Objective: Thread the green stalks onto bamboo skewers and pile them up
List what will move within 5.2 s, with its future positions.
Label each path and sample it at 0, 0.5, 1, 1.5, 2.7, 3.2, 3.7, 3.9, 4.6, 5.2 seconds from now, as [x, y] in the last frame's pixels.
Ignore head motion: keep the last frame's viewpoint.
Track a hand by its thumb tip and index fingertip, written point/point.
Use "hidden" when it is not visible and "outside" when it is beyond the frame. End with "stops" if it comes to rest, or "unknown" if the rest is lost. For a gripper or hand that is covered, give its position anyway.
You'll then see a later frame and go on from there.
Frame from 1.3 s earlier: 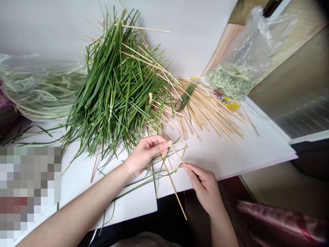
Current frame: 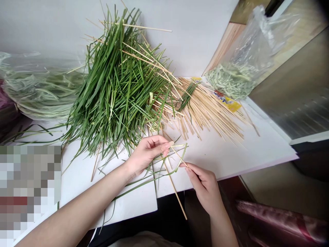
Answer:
single green stalk: [155, 159] [163, 163] [166, 177] [162, 181] [163, 180] [163, 181] stops
left hand: [173, 143]/[170, 150] [178, 154]/[173, 155] [173, 146]/[174, 147] [177, 158]/[178, 154] [172, 145]/[171, 143] [173, 144]/[171, 145] [172, 141]/[168, 148] [174, 142]/[169, 151] stops

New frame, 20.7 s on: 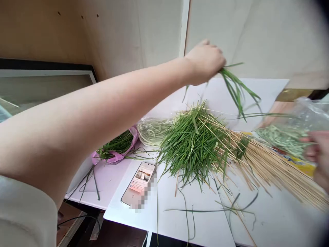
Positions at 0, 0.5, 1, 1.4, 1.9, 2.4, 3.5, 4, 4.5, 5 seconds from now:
handful of green stalks: [232, 82] [254, 199] [230, 204] [225, 198] stops
single green stalk: hidden hidden [237, 192] [231, 193] [230, 193] [223, 187] [212, 173] [210, 173] [207, 174] [207, 175]
bamboo skewer: hidden hidden hidden hidden hidden hidden hidden [304, 176] [240, 194] [242, 200]
left hand: [219, 69]/[211, 71] [235, 189]/[234, 187] [221, 221]/[217, 189] [145, 192]/[149, 186] [135, 168]/[138, 157] unknown

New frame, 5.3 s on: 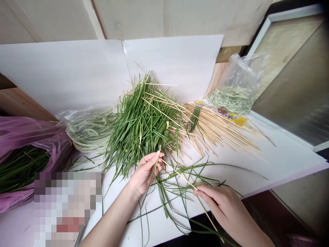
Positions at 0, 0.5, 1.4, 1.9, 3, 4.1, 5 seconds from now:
single green stalk: [153, 173] [153, 174] [153, 176] [154, 176] [169, 185] [188, 180] [191, 181]
bamboo skewer: [190, 183] [191, 183] [190, 183] [190, 183] [187, 184] [205, 172] [210, 172]
left hand: [159, 153]/[162, 155] [162, 154]/[165, 155] [164, 156]/[166, 158] [164, 156]/[167, 158] [184, 178]/[181, 181] [176, 179]/[176, 177] [168, 162]/[162, 158]
right hand: [200, 190]/[201, 204] [199, 189]/[203, 204] [199, 189]/[205, 204] [199, 188]/[203, 204] [195, 189]/[193, 202] [214, 181]/[217, 194] [219, 180]/[216, 191]

